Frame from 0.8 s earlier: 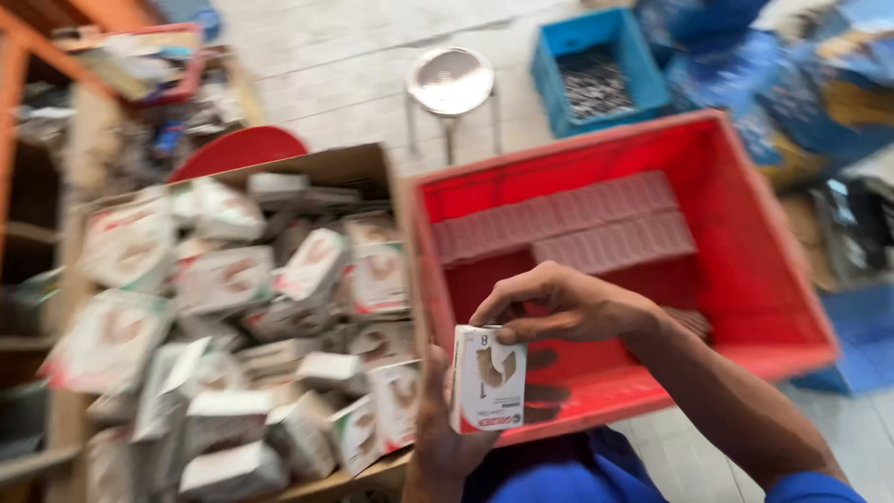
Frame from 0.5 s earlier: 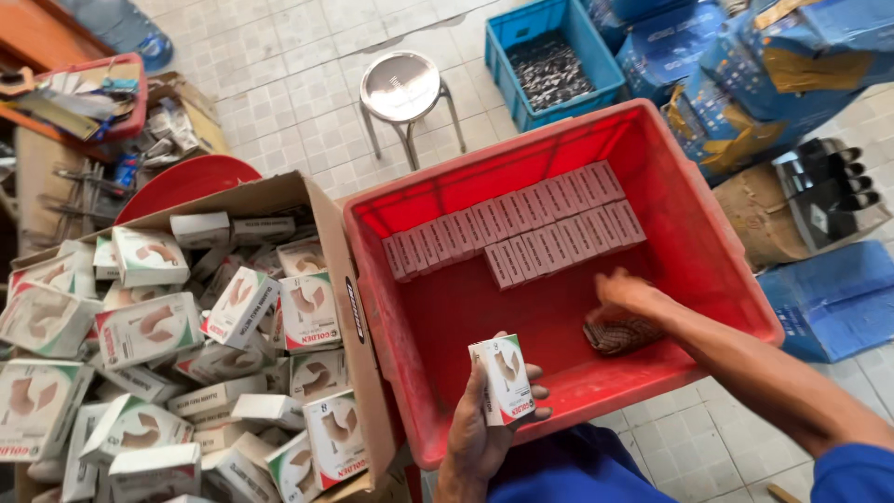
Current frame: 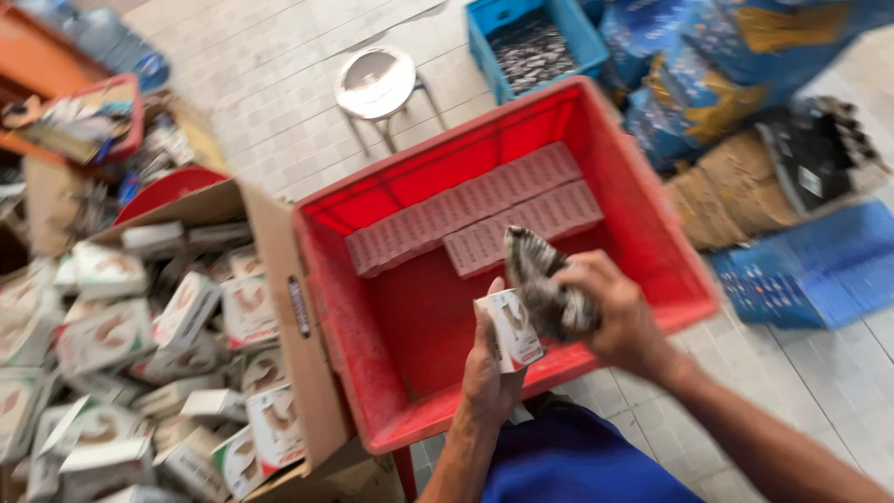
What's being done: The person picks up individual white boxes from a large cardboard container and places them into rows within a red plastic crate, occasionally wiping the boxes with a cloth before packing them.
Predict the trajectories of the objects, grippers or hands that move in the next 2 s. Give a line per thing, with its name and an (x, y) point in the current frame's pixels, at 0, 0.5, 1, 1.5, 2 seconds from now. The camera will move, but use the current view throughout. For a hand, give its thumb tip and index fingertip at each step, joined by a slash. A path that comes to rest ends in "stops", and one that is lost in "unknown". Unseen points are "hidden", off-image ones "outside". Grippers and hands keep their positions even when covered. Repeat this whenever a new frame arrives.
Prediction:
small white printed box: (510, 330) (588, 376) (676, 429) (779, 489) outside
checkered cloth: (546, 285) (657, 432) (759, 488) outside outside
left hand: (488, 322)/(504, 294) (600, 391)/(633, 359) (691, 416)/(724, 395) outside/(794, 471) (796, 483)/(802, 502)
right hand: (552, 330)/(543, 294) (639, 446)/(658, 406) (709, 479)/(743, 458) (842, 482)/(858, 458) (880, 492)/(873, 458)

